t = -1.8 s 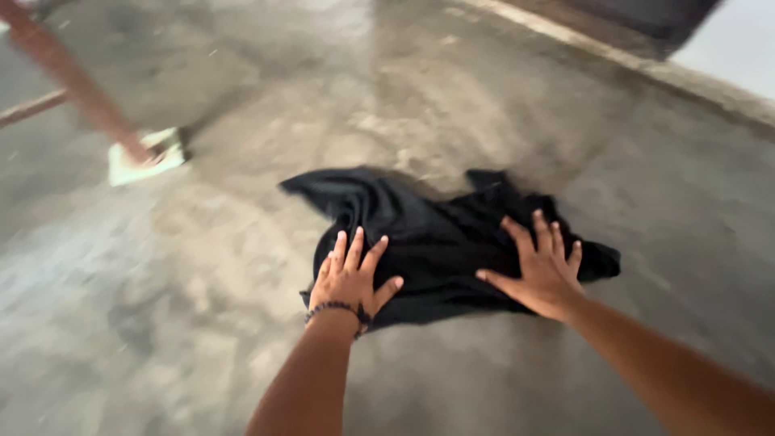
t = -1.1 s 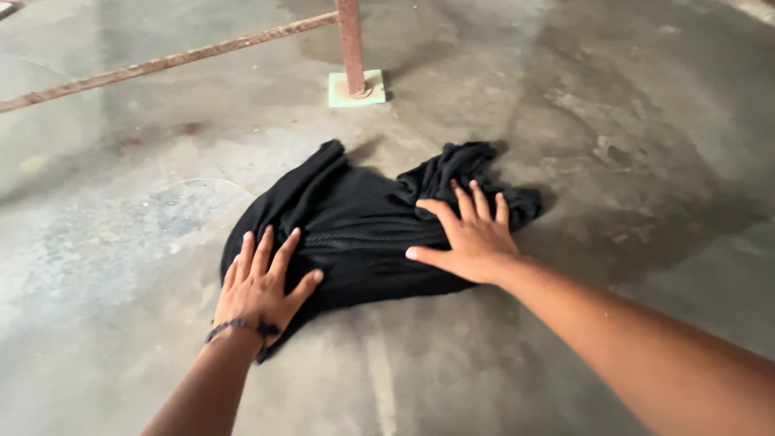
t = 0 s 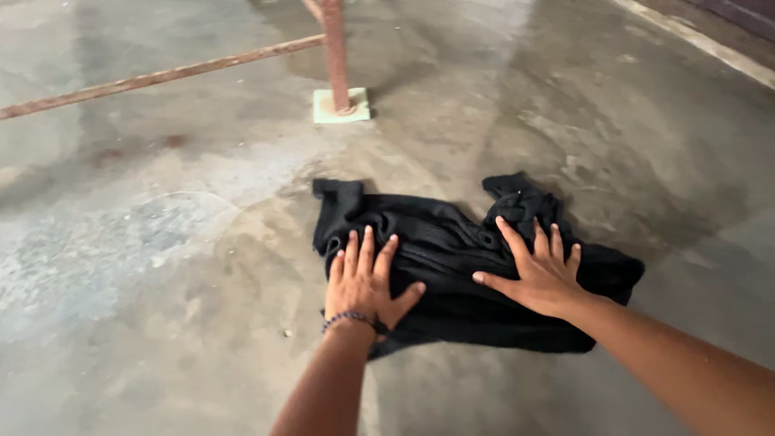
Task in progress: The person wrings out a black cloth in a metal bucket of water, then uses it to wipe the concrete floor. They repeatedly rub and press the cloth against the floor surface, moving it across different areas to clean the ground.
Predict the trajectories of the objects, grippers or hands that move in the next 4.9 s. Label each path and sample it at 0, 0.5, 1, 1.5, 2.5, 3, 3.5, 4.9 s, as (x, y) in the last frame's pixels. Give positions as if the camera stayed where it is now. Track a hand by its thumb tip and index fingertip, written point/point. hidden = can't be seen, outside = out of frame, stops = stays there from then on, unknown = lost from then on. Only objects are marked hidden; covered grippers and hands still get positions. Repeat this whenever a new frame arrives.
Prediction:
black cloth: (460, 269) (319, 227) (276, 196) (257, 169) (246, 146) (248, 136) (224, 139) (206, 131)
left hand: (423, 287)/(390, 233) (272, 231)/(247, 187) (233, 189)/(216, 151) (215, 160)/(201, 123) (213, 141)/(197, 107) (210, 137)/(193, 105) (168, 141)/(152, 116) (152, 138)/(138, 111)
right hand: (478, 281)/(501, 220) (336, 237)/(345, 185) (290, 199)/(300, 160) (268, 173)/(277, 137) (259, 142)/(263, 109) (261, 121)/(259, 85) (229, 119)/(243, 84) (221, 130)/(235, 96)

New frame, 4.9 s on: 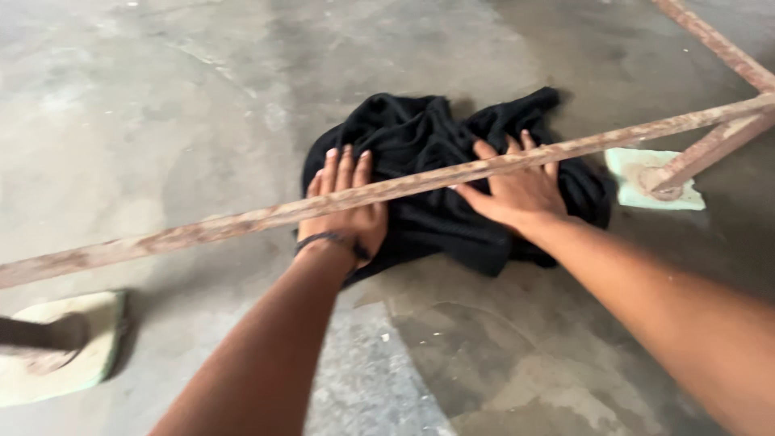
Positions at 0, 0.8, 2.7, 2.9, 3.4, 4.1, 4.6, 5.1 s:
black cloth: (442, 188) (279, 259) (518, 50) (482, 69) (481, 106) (477, 76) (476, 44) (473, 22)
left hand: (378, 192)/(362, 150) (222, 269)/(185, 222) (354, 126)/(339, 125) (347, 147)/(339, 141) (300, 137)/(272, 115) (323, 103)/(297, 80) (314, 72)/(288, 54) (316, 62)/(290, 48)
right hand: (458, 188)/(479, 140) (264, 309)/(276, 247) outside (469, 73)/outside (426, 99)/(444, 81) (432, 71)/(441, 64) (432, 54)/(436, 42) (431, 29)/(437, 17)

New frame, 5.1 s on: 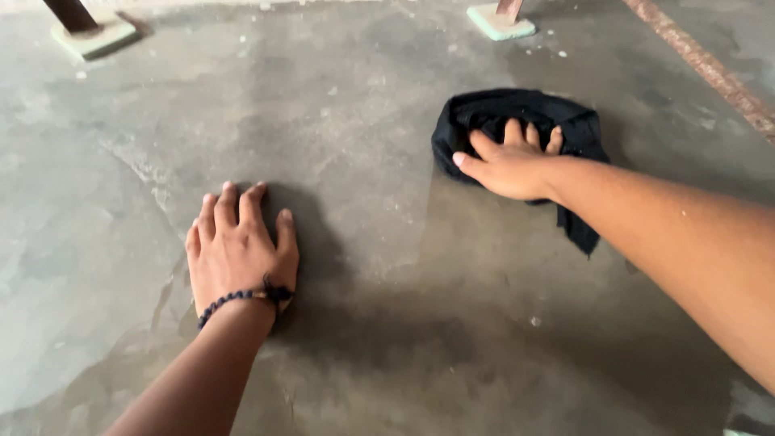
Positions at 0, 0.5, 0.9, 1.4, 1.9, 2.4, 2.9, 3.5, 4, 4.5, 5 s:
black cloth: (521, 151) (528, 156) (518, 203) (431, 231) (444, 226) (529, 157) (533, 110) (524, 87) (350, 79) (432, 59) (459, 64)
left hand: (287, 211)/(255, 182) (284, 214)/(254, 186) (283, 212)/(254, 183) (270, 203)/(253, 186) (266, 194)/(242, 170) (282, 159)/(262, 141) (303, 126)/(275, 111) (296, 127)/(272, 108) (299, 127)/(275, 106) stops
right hand: (460, 157)/(471, 132) (468, 171)/(479, 148) (491, 215)/(503, 164) (380, 256)/(410, 185) (411, 234)/(418, 188) (495, 153)/(519, 117) (505, 106)/(530, 76) (491, 83)/(517, 56) (318, 87)/(324, 45) (400, 54)/(416, 23) (427, 59)/(451, 24)

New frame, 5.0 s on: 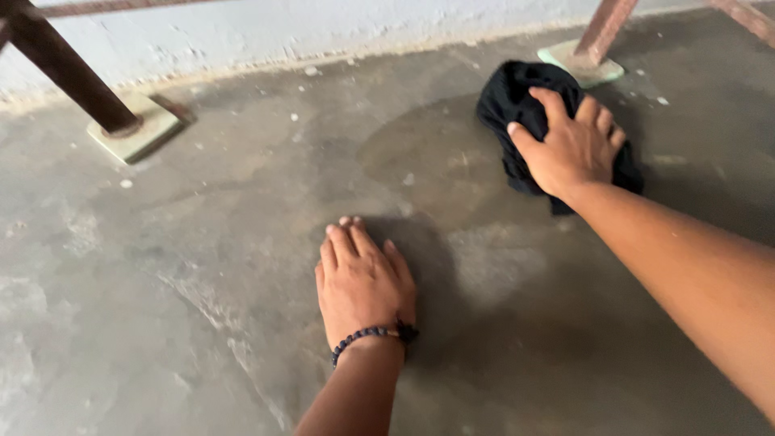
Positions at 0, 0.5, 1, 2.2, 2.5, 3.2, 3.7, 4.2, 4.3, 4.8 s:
black cloth: (551, 133) (543, 97) (539, 73) (323, 109) (358, 125) (393, 146) (390, 150) (397, 146) (395, 149) (409, 194)
left hand: (387, 242)/(353, 218) (328, 165)/(311, 159) (328, 165)/(316, 155) (325, 169)/(308, 159) (327, 165)/(311, 153) (324, 164)/(309, 153) (330, 161)/(311, 153) (328, 159)/(315, 153) (327, 160)/(315, 152) (337, 165)/(331, 146)
right hand: (511, 129)/(538, 86) (516, 92)/(530, 59) (507, 67)/(539, 35) (301, 137)/(292, 100) (337, 150)/(328, 107) (368, 169)/(364, 121) (366, 171)/(364, 121) (370, 171)/(364, 123) (371, 176)/(364, 130) (383, 221)/(382, 169)

